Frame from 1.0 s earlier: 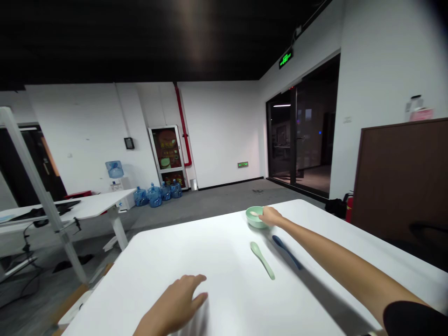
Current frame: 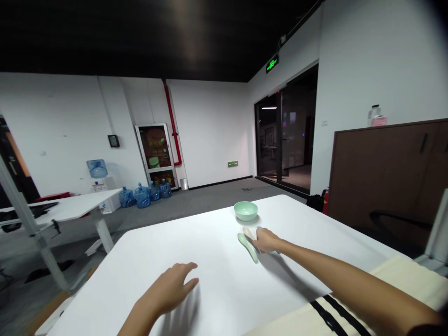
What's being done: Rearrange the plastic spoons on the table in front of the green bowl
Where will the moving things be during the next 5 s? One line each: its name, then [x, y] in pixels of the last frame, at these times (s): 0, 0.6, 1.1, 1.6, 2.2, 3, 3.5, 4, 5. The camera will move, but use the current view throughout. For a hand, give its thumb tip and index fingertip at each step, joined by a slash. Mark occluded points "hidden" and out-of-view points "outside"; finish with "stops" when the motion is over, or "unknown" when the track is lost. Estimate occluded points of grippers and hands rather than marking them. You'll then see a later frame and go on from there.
green plastic spoon: [248, 247] [248, 247] [246, 244] [244, 245] [236, 244] [238, 245] [239, 249] stops
right hand: [258, 247]/[262, 251] [259, 251]/[261, 253] [250, 246]/[251, 243] [248, 249]/[250, 244] [243, 251]/[244, 251] [240, 253]/[244, 250] [244, 217]/[249, 223] [260, 231]/[258, 218] [262, 232]/[260, 221]

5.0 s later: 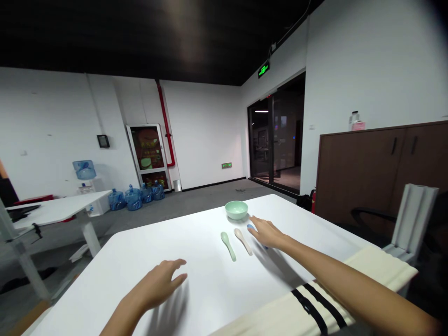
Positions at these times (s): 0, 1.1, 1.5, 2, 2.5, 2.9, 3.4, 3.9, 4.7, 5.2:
beige plastic spoon: [243, 241] [243, 241] [243, 241] [243, 241] [243, 241] [241, 239] [239, 235] [236, 212] hidden hidden

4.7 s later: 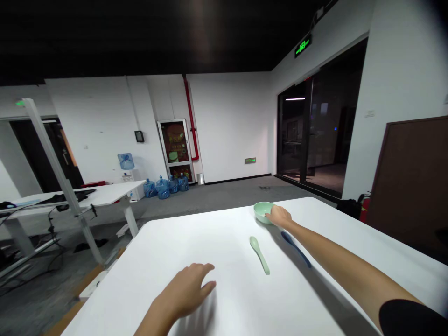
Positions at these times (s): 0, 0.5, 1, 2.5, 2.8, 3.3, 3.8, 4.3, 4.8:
beige plastic spoon: hidden hidden [271, 220] hidden [270, 208] [302, 234] [308, 243] [305, 244] [298, 235]
right hand: [266, 214]/[272, 215] [273, 218]/[278, 215] [280, 245]/[282, 238] unknown

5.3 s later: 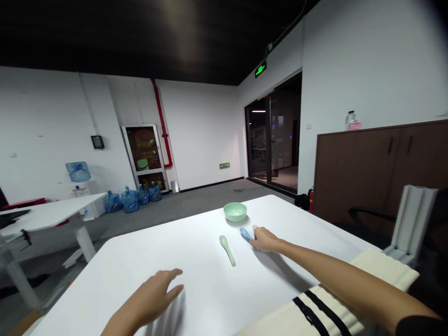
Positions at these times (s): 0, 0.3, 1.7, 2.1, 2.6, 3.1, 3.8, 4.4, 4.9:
right hand: [252, 242]/[257, 240] [248, 246]/[256, 249] [247, 235]/[248, 221] [248, 235]/[249, 222] [249, 237]/[252, 231] [249, 238]/[252, 231] [250, 227]/[252, 222] [262, 240]/[267, 237] [268, 241]/[268, 237]

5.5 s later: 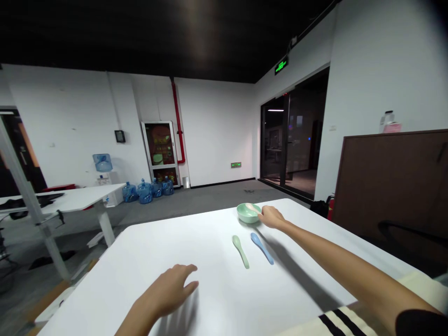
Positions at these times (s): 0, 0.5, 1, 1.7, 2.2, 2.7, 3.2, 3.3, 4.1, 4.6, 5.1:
beige plastic spoon: [255, 210] [249, 214] [250, 216] [251, 218] [251, 218] [251, 218] [251, 218] [251, 218] [251, 218] hidden hidden
right hand: [260, 216]/[264, 217] [251, 213]/[255, 213] [248, 213]/[253, 216] [260, 229]/[263, 223] [265, 233]/[267, 227] [265, 235]/[267, 228] [265, 236]/[267, 230] [265, 236]/[267, 230] [256, 214]/[259, 215] [248, 215]/[252, 216] [249, 216]/[252, 217]

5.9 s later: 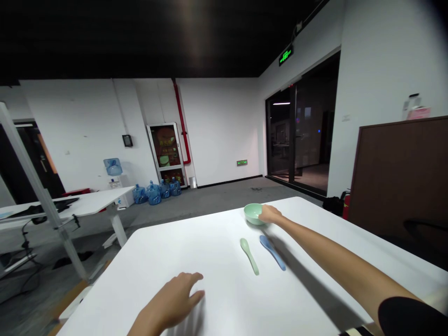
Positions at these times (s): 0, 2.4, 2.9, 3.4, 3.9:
beige plastic spoon: [257, 217] [232, 257] stops
right hand: [261, 218]/[262, 215] [236, 272]/[239, 268] [235, 273]/[239, 269] [234, 274]/[238, 268] [232, 271]/[239, 266]

